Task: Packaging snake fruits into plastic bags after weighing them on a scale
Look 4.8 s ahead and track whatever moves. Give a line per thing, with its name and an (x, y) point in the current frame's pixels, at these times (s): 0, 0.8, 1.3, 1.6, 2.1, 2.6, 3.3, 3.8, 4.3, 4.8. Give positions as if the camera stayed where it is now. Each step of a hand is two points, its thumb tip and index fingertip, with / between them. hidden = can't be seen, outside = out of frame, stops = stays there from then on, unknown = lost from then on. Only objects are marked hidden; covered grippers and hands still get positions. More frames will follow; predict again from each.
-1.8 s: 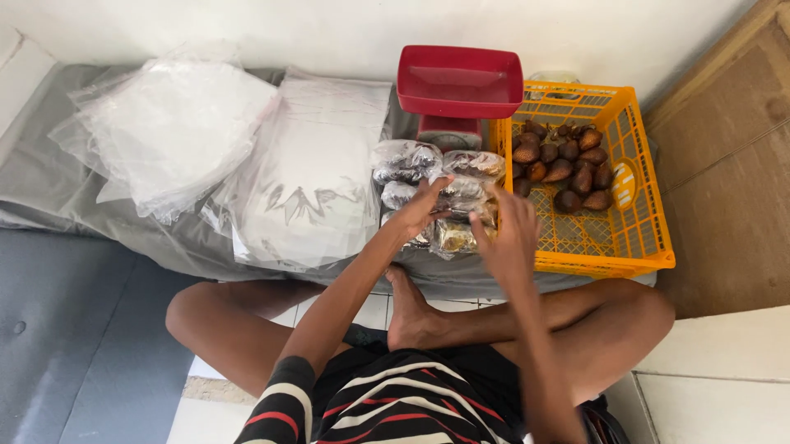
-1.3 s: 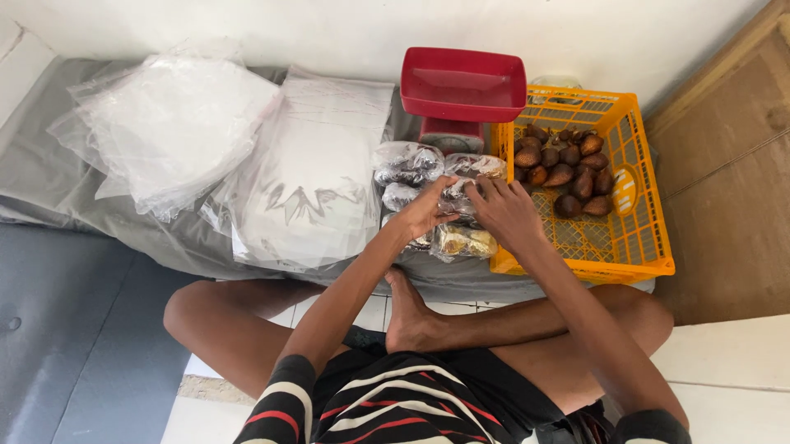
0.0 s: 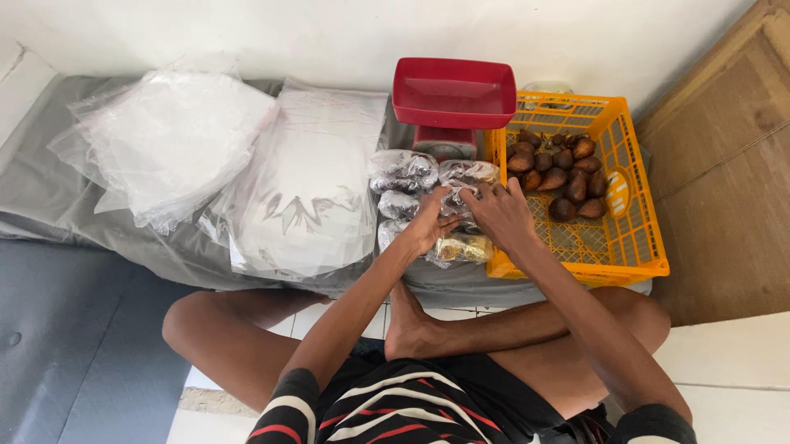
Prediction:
left hand: (450, 183)/(441, 192) (461, 191)/(448, 199) (455, 199)/(456, 187) (453, 198)/(458, 190) (456, 196)/(460, 188) (457, 214)/(459, 193) (449, 221)/(453, 188) (448, 229)/(457, 190) (451, 219)/(455, 191) (446, 215)/(455, 190)
right hand: (481, 201)/(471, 196) (487, 210)/(477, 199) (486, 216)/(478, 202) (484, 219)/(479, 199) (490, 204)/(491, 211) (494, 201)/(497, 209) (485, 216)/(489, 197) (487, 223)/(477, 195) (494, 214)/(478, 190) (493, 207)/(480, 189)

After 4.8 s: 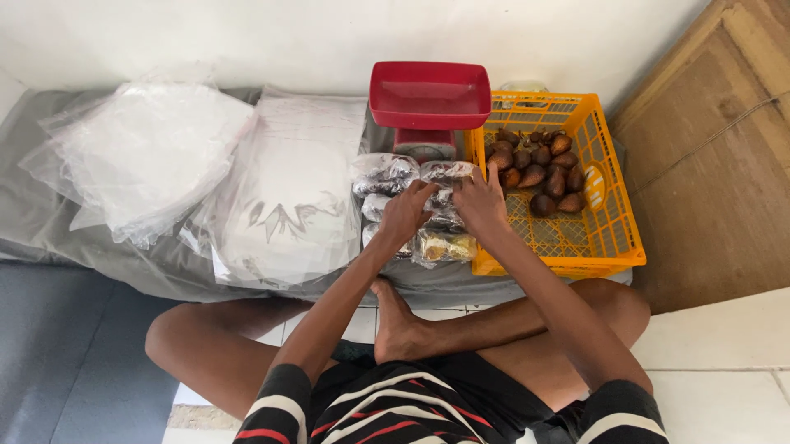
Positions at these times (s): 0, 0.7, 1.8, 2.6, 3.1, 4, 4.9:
brown snake fruit: hidden hidden hidden (520, 183) (470, 170) (423, 87) (406, 106)
left hand: (430, 216)/(437, 191) (431, 212)/(437, 190) (442, 206)/(447, 198) (454, 197)/(460, 177) (475, 181)/(466, 159) (428, 101)/(421, 79) (423, 112)/(397, 87)
right hand: (475, 207)/(462, 189) (453, 184)/(477, 192) (505, 212)/(508, 201) (513, 197)/(533, 173) (469, 181)/(490, 160) (532, 192)/(542, 185) (535, 200)/(543, 195)

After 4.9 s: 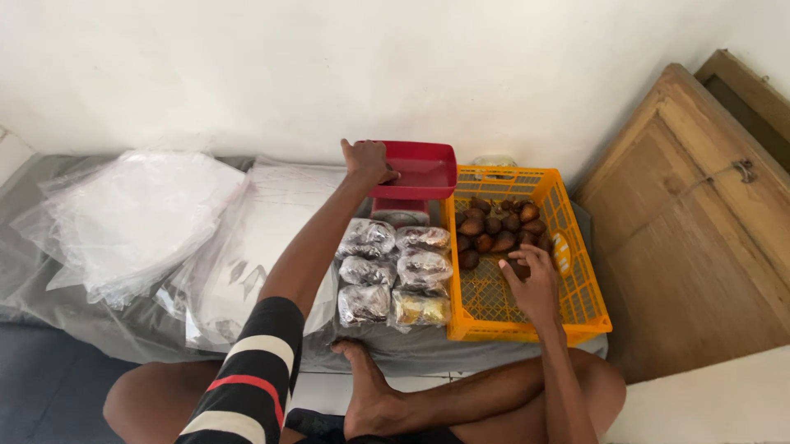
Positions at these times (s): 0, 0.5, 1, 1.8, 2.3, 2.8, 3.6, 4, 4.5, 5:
brown snake fruit: (520, 268) (520, 268) (510, 268) (474, 252) (432, 245) (436, 228) (402, 133) (413, 162) (419, 169) (415, 176)
left hand: (400, 180)/(377, 158) (403, 160)/(374, 158) (395, 153)/(375, 141) (425, 221)/(439, 194) (437, 265)/(452, 229) (431, 245)/(446, 220) (406, 144)/(403, 117) (407, 176)/(416, 153) (411, 183)/(422, 162) (393, 153)/(407, 141)
right hand: (503, 262)/(510, 257) (519, 253)/(527, 248) (528, 279)/(511, 251) (490, 244)/(496, 242) (442, 255)/(456, 242) (446, 247)/(450, 237) (511, 267)/(517, 266) (504, 273)/(512, 270) stops

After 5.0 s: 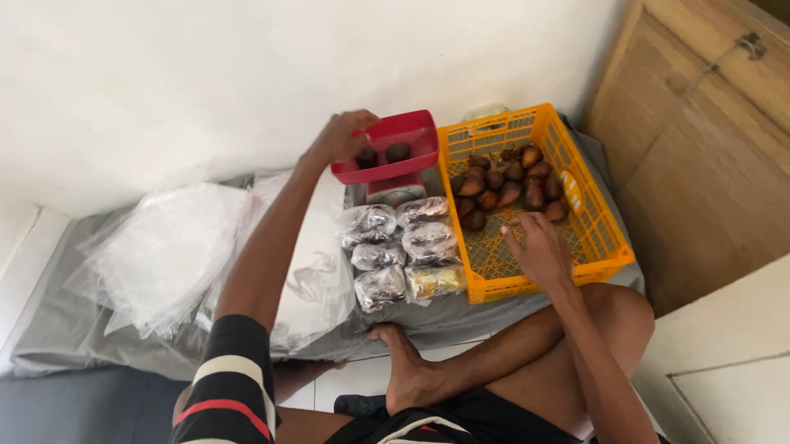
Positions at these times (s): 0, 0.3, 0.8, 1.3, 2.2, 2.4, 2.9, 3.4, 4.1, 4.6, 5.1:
clear plastic bag: hidden hidden (167, 252) (167, 252) (158, 255) (149, 243) (140, 243) (183, 254) (259, 242) (271, 212) (240, 199)
left hand: (368, 136)/(379, 119) (267, 138)/(276, 117) (192, 270)/(178, 262) (202, 277)/(186, 278) (153, 252)/(153, 263) (110, 227)/(113, 226) (131, 184)/(148, 172) (2, 195)/(39, 147) (62, 173)/(92, 153) (88, 174)/(108, 170) (113, 187)/(91, 181)
right hand: (505, 232)/(512, 224) (509, 231)/(515, 225) (506, 231)/(514, 229) (513, 231)/(523, 232) (508, 231)/(519, 232) (508, 234)/(518, 231) (500, 236)/(506, 231) (396, 257)/(401, 204) (405, 255)/(408, 246) (418, 223)/(433, 221) (373, 252)/(385, 247)

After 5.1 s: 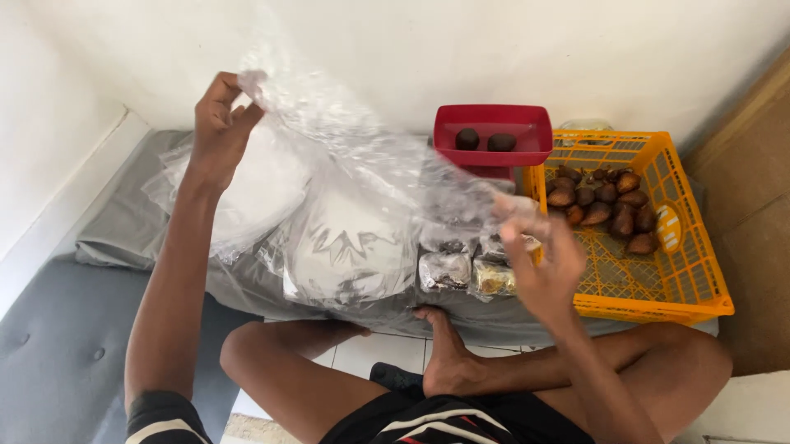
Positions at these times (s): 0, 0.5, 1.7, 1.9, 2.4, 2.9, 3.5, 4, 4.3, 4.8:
clear plastic bag: (377, 148) (450, 201) (384, 245) (385, 248) (376, 259) (371, 256) (378, 260) (361, 264) (360, 269) (381, 287)
left hand: (267, 106)/(254, 94) (380, 297)/(355, 252) (332, 299)/(338, 278) (333, 296)/(339, 279) (331, 290)/(330, 277) (324, 292)/(327, 279) (313, 290)/(305, 273) (299, 294)/(290, 278) (291, 299)/(286, 280) (312, 293)/(325, 295)
right hand: (509, 232)/(517, 232) (404, 301)/(403, 295) (435, 285)/(447, 282) (447, 273)/(455, 250) (440, 280)/(438, 250) (428, 275)/(427, 240) (449, 257)/(447, 250) (426, 265)/(424, 251) (420, 263)/(418, 250) (437, 269)/(431, 267)

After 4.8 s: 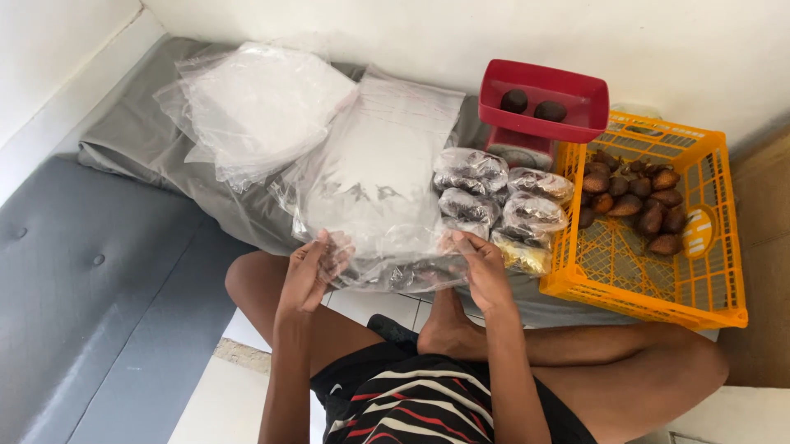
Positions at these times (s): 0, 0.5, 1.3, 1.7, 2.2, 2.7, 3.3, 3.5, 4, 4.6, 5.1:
clear plastic bag: (395, 244) (394, 265) (397, 250) (408, 222) (407, 214) (420, 222) (408, 251) (404, 260) (398, 252) (404, 231) (407, 225)
left hand: (325, 238)/(337, 242) (324, 261)/(333, 265) (338, 264)/(329, 252) (356, 228)/(338, 210) (331, 232)/(325, 215) (358, 235)/(355, 218) (347, 232)/(351, 244) (338, 242)/(355, 246) (328, 246)/(325, 249) (337, 235)/(326, 221) (347, 241)/(330, 204)
right hand: (458, 235)/(451, 232) (466, 261)/(457, 259) (469, 286)/(462, 260) (467, 226)/(480, 228) (490, 211)/(498, 206) (487, 225)/(490, 205) (474, 237)/(464, 233) (474, 244)/(466, 244) (463, 263)/(466, 245) (472, 234)/(489, 211) (475, 233)/(478, 210)

